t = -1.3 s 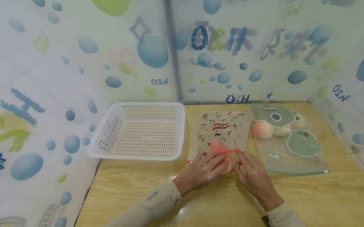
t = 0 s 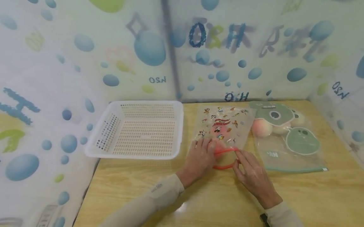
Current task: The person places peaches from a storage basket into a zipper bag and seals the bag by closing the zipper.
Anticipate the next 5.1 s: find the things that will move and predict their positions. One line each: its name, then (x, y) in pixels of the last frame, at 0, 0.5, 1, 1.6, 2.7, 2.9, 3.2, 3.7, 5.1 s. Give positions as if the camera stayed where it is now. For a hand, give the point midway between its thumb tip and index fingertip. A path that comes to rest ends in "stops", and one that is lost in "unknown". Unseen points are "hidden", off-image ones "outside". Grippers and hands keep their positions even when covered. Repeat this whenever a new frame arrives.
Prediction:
clear cartoon-print bag with red zipper: (222, 132) (222, 134) (221, 135) (221, 136) (220, 132) (220, 132) (222, 131) (224, 130) (232, 135)
pink and cream peach: (217, 149) (218, 151) (218, 151) (218, 146) (219, 133) (221, 132) (224, 133) (229, 130) hidden
pink and cream peach: (221, 134) (220, 134) (219, 134) (220, 133) (214, 125) (212, 124) (209, 124) hidden hidden
left hand: (211, 148) (191, 159) (188, 158) (186, 147) (177, 132) (177, 132) (178, 130) (175, 131) (192, 149)
right hand: (233, 156) (237, 156) (239, 152) (245, 146) (254, 143) (256, 143) (258, 143) (267, 139) (194, 150)

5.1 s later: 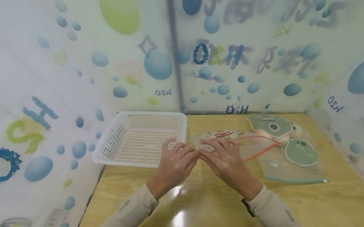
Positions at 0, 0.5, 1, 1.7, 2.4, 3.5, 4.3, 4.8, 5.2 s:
clear cartoon-print bag with red zipper: (232, 141) (231, 140) (230, 141) (228, 142) (225, 142) (224, 143) stops
left hand: (195, 154) (197, 154) (193, 155) (189, 156) (187, 156) (185, 155) (182, 155) stops
right hand: (197, 154) (201, 153) (205, 153) (209, 155) (216, 154) (225, 152) (233, 153) (237, 153) (243, 154)

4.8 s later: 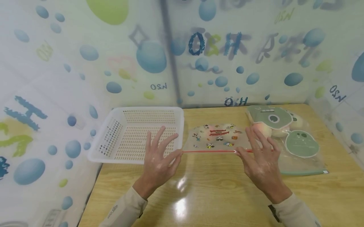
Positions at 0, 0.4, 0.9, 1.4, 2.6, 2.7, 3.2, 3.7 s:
clear cartoon-print bag with red zipper: (220, 139) (220, 139) (219, 139) (218, 137) (220, 140) (221, 143) (222, 158) hidden
left hand: (177, 152) (176, 153) (174, 154) (172, 153) (174, 156) (175, 160) (183, 190) unknown
right hand: (236, 150) (242, 150) (248, 148) (253, 147) (266, 153) (266, 159) (263, 185) unknown

